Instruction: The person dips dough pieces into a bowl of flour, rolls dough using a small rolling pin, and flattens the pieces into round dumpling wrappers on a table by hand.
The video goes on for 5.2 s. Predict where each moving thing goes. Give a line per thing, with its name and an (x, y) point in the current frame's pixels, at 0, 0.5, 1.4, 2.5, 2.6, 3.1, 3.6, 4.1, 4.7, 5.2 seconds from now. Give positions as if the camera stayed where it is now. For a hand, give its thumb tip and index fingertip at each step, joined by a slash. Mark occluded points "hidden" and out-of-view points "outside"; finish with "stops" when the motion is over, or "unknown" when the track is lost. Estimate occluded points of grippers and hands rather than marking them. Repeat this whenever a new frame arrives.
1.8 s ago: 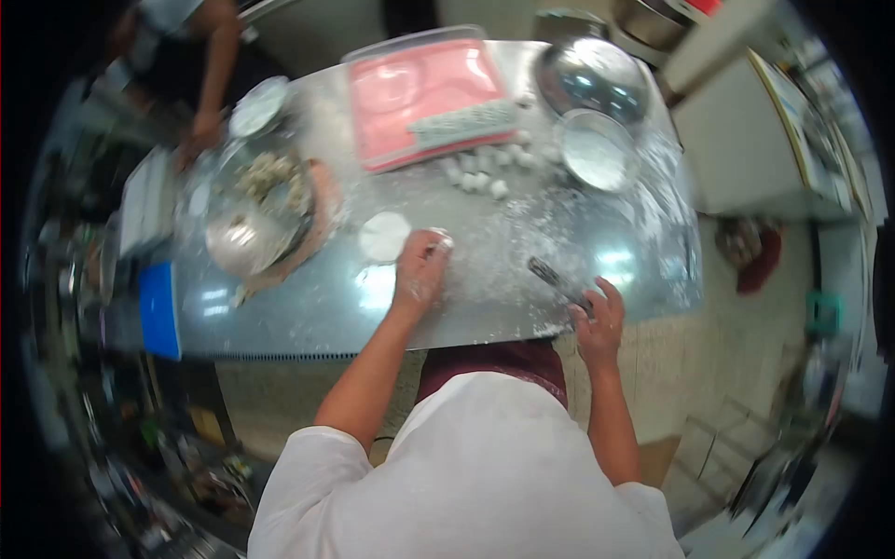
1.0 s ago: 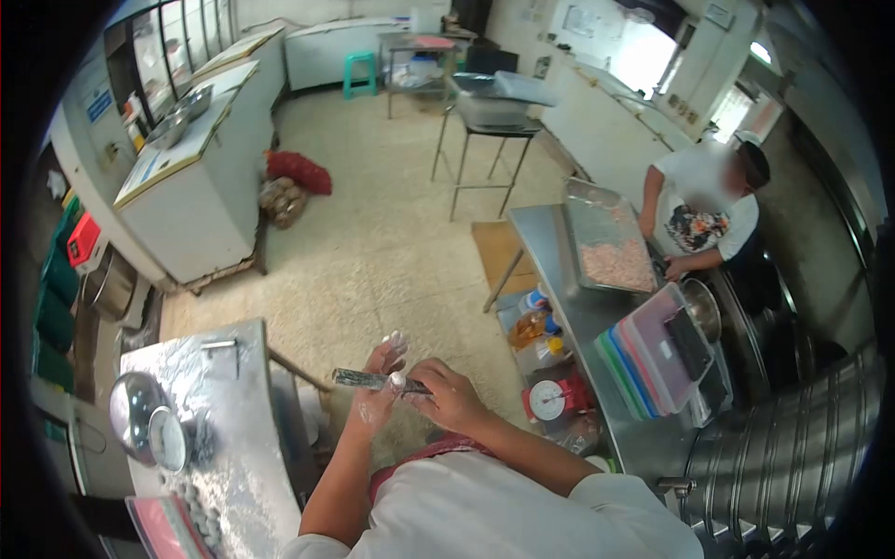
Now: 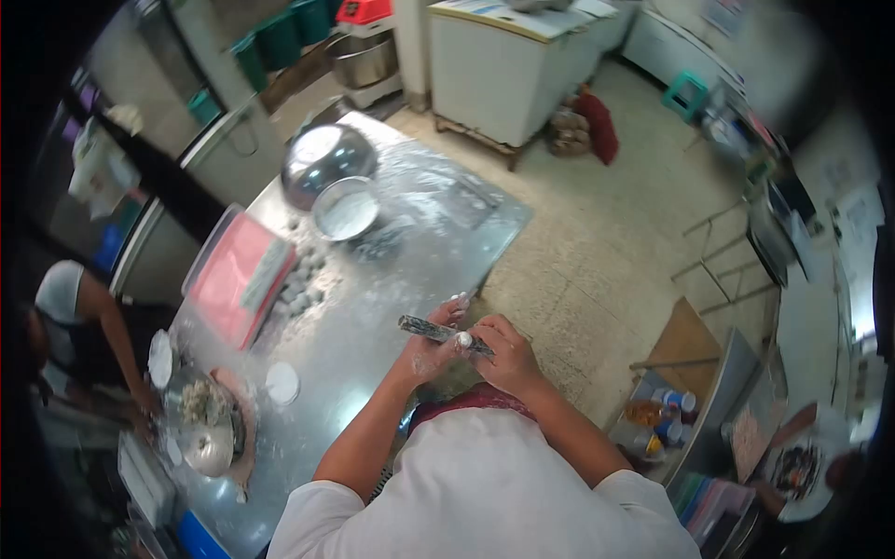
small dark rolling pin: (446, 335) (399, 308) (437, 269) (418, 299) (419, 301) (417, 298) (414, 298) (422, 312) stops
white dough piece: hidden hidden (322, 206) (353, 210) (354, 211) (383, 293) (393, 298) (402, 303) stops
left hand: (467, 340)/(459, 299) (336, 301)/(319, 282) (326, 204)/(316, 201) (363, 221)/(360, 212) (360, 216)/(355, 207) (390, 293)/(377, 284) (391, 261)/(370, 251) (394, 312)/(391, 303) (395, 309)/(386, 302) (396, 311)/(390, 308)
right hand: (470, 351)/(472, 333) (424, 314)/(420, 299) (462, 261)/(451, 253) (448, 293)/(435, 282) (448, 294)/(434, 282) (441, 288)/(426, 278) (439, 288)/(422, 277) (438, 304)/(417, 287) (424, 302)/(407, 275) (421, 301)/(406, 274)

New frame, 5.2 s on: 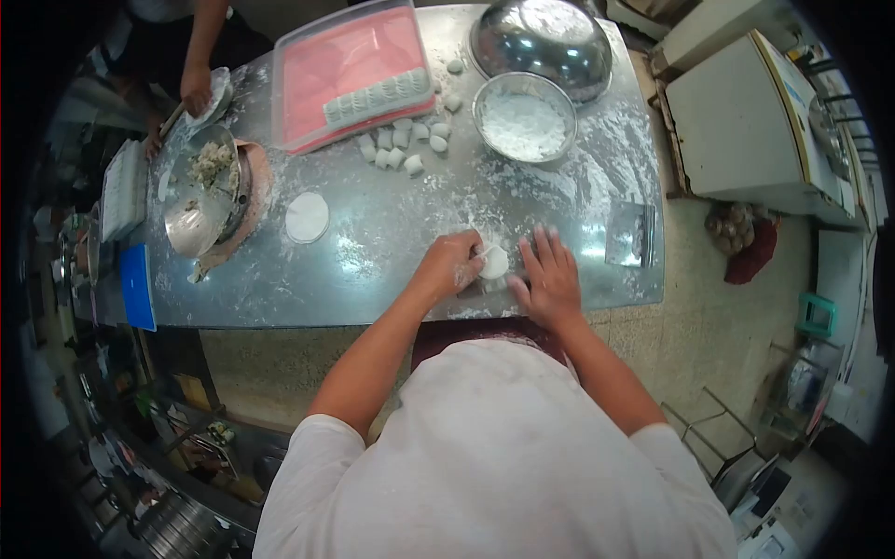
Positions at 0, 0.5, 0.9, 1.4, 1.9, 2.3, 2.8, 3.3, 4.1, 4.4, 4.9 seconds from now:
small dark rolling pin: (502, 284) (501, 274) (499, 288) (496, 284) (499, 272) (496, 291) (494, 291) (500, 272) (493, 284) (497, 239) (484, 246)
white dough piece: (492, 261) (492, 260) (492, 258) (488, 257) (485, 258) (483, 258) (482, 262) (482, 263) (478, 256) (473, 256) (469, 243)
left hand: (481, 263)/(478, 251) (478, 266)/(476, 256) (474, 253)/(474, 242) (471, 256)/(469, 246) (470, 256)/(466, 246) (470, 252)/(468, 244) (466, 253)/(463, 244) (467, 252)/(467, 241) (469, 239)/(473, 229) (467, 233)/(467, 226) (467, 240)/(463, 224)
right hand: (511, 276)/(525, 237) (508, 269)/(523, 230) (511, 287)/(527, 249) (509, 282)/(526, 243) (506, 274)/(521, 236) (511, 288)/(525, 250) (510, 284)/(525, 245) (507, 273)/(522, 234) (507, 277)/(521, 238) (496, 219)/(512, 181) (485, 226)/(503, 187)

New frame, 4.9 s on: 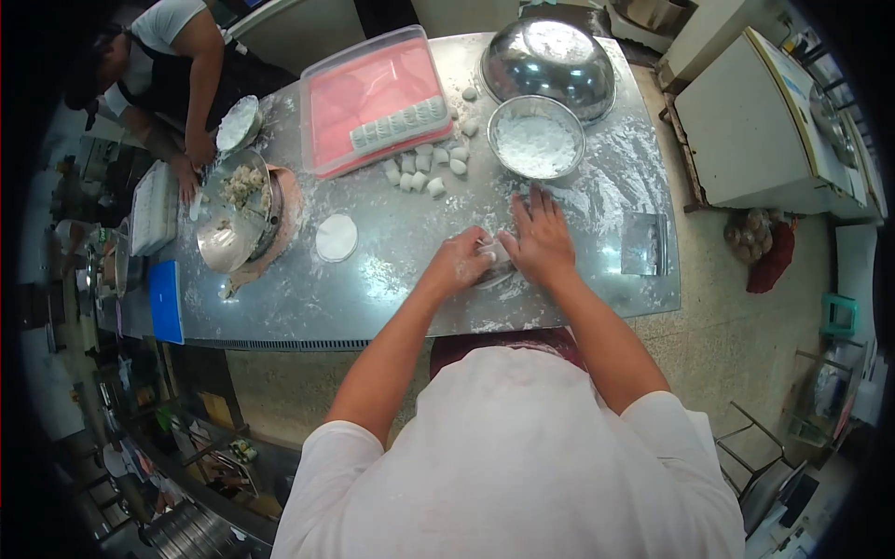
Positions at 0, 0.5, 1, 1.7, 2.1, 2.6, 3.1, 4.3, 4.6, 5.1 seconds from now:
small dark rolling pin: (505, 261) (512, 295) (510, 298) (539, 264) (542, 264) (546, 264) (539, 265) (528, 285) (527, 299) (522, 297)
white dough piece: (491, 260) (387, 253) (335, 236) stops
white dough piece: hidden hidden hidden (433, 144) (513, 153) (533, 143) (539, 170) (497, 259) (512, 274) (511, 271)
left hand: (488, 256)/(484, 241) (350, 249)/(365, 238) (368, 215)/(359, 197) (437, 152)/(428, 134) (506, 161)/(510, 153) (532, 155)/(529, 143) (539, 179)/(543, 161) (494, 233)/(499, 211) (500, 274)/(503, 261) (501, 268)/(499, 258)
right hand: (505, 242)/(519, 204) (532, 281)/(538, 253) (523, 294)/(529, 264) (561, 273)/(567, 253) (563, 270)/(568, 251) (564, 269)/(568, 251) (561, 270)/(569, 251) (553, 292)/(560, 269) (548, 301)/(554, 273) (533, 288)/(543, 249)

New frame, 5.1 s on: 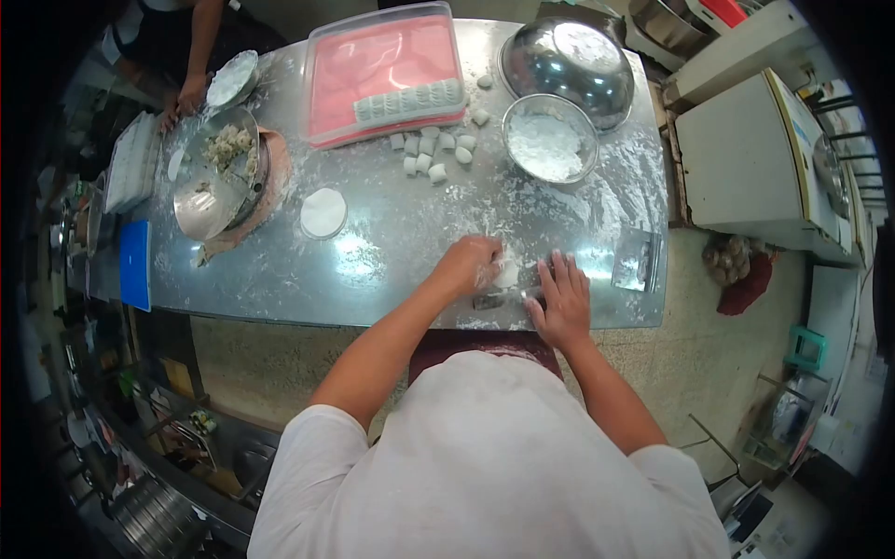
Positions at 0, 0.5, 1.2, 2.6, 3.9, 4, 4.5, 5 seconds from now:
small dark rolling pin: (512, 298) (511, 299) (520, 242) (519, 250) (516, 268) (520, 259) (519, 262) (516, 274)
white dough piece: (505, 271) (507, 269) (506, 249) (500, 260) stops
left hand: (495, 267)/(493, 255) (490, 269)/(490, 256) (496, 241)/(497, 231) (493, 239)/(496, 225) (491, 260)/(492, 252) (497, 251)/(499, 238) (498, 248)/(500, 229) (493, 255)/(497, 232)
right hand: (525, 290)/(539, 253) (527, 301)/(544, 264) (519, 224)/(544, 189) (517, 232)/(541, 199) (516, 255)/(534, 218) (517, 245)/(538, 209) (521, 246)/(538, 212) (518, 262)/(535, 227)

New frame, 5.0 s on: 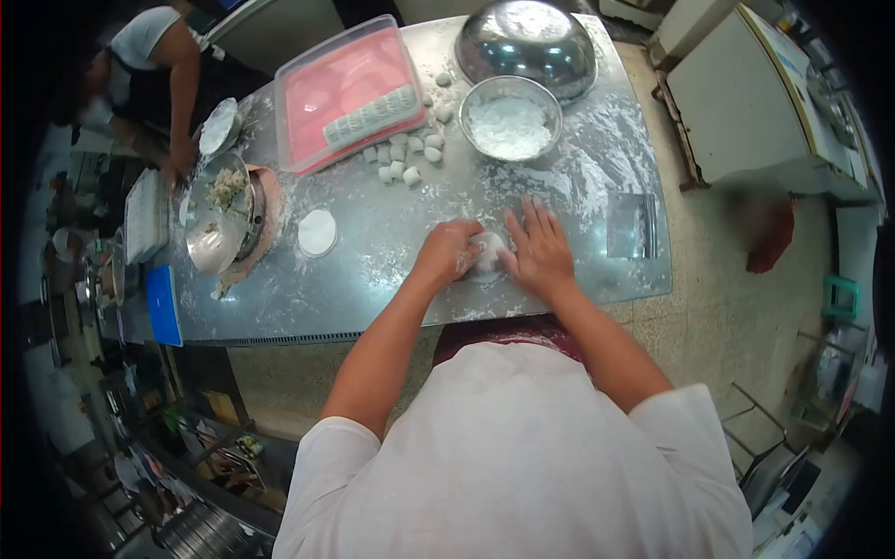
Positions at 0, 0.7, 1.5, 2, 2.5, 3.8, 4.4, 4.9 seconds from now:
small dark rolling pin: (501, 260) (493, 300) (492, 279) (518, 259) (523, 259) (507, 271) (507, 274) (508, 284)
white dough piece: (487, 256) (434, 265) (316, 232) stops
white dough piece: (385, 173) (385, 173) (385, 173) (386, 183) (474, 111) (485, 241) (488, 248) (491, 253)
left hand: (475, 245)/(476, 222) (415, 254)/(423, 246) (373, 201)/(366, 180) (386, 193)/(384, 170) (479, 111)/(477, 99) (482, 253)/(487, 228) (516, 227)/(516, 190) (472, 252)/(476, 236)
right hand: (501, 247)/(512, 210) (515, 292)/(517, 258) (510, 285)/(513, 261) (539, 263)/(543, 245) (541, 266)/(545, 248) (529, 281)/(534, 260) (529, 278)/(536, 256) (528, 287)/(536, 265)

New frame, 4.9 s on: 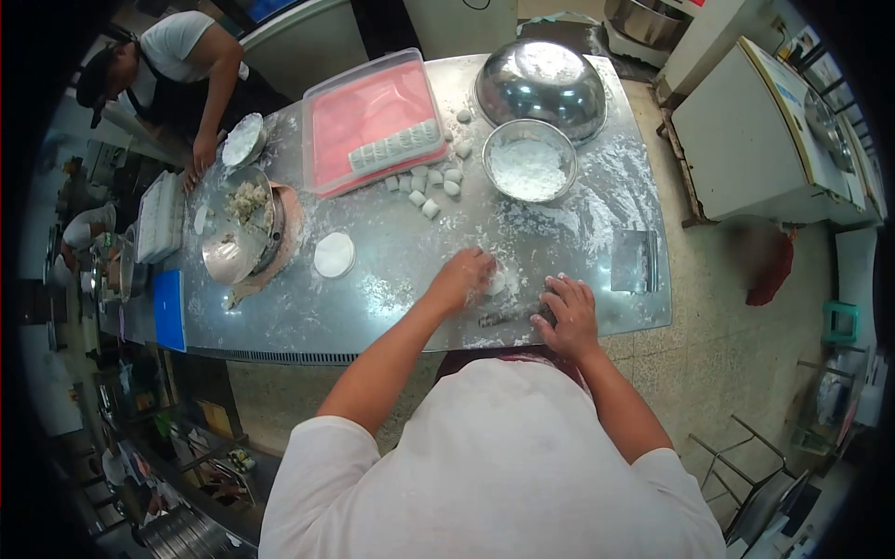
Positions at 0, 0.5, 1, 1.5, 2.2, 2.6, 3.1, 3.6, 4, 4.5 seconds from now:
small dark rolling pin: (517, 314) (514, 293) (516, 294) (513, 309) (511, 268) (513, 294) (513, 285) (509, 271) (511, 286) (511, 283)
right hand: (536, 318)/(545, 297) (523, 284)/(536, 248) (521, 297)/(534, 261) (524, 310)/(537, 272) (506, 252)/(525, 215) (513, 285)/(528, 248) (512, 280)/(528, 242) (506, 255)/(526, 220) (512, 278)/(526, 243) (507, 267)/(522, 231)

